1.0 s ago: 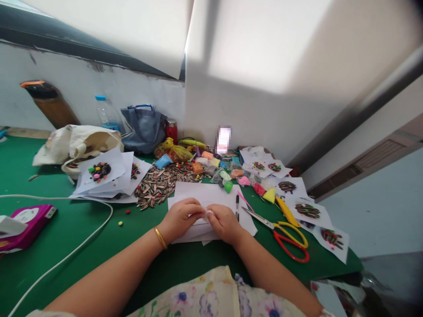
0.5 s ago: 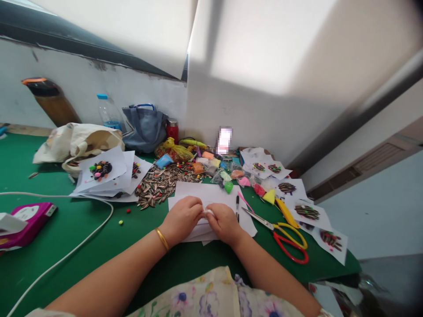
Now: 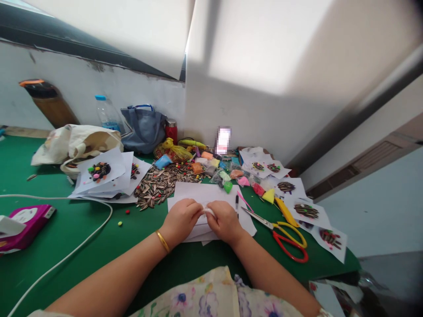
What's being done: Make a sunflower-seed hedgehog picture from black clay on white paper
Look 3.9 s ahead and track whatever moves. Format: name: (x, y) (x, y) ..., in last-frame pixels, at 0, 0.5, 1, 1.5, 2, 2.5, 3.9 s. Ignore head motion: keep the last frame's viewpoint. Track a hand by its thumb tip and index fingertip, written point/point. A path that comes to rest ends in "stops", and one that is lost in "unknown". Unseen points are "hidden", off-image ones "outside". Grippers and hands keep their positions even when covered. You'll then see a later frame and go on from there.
small white clay packet: (208, 211) (210, 212) (210, 215) (213, 213) (230, 203) (246, 193) (246, 193)
left hand: (204, 211)/(201, 214) (203, 210)/(205, 208) (202, 211)/(203, 213) (202, 208)/(201, 208) (198, 200)/(198, 195) (202, 204)/(199, 203) (206, 209)/(204, 216)
right hand: (208, 213)/(205, 209) (209, 215)/(207, 209) (208, 215)/(206, 215) (211, 212)/(208, 211) (240, 196)/(238, 190) (225, 200)/(220, 189) (204, 213)/(202, 208)

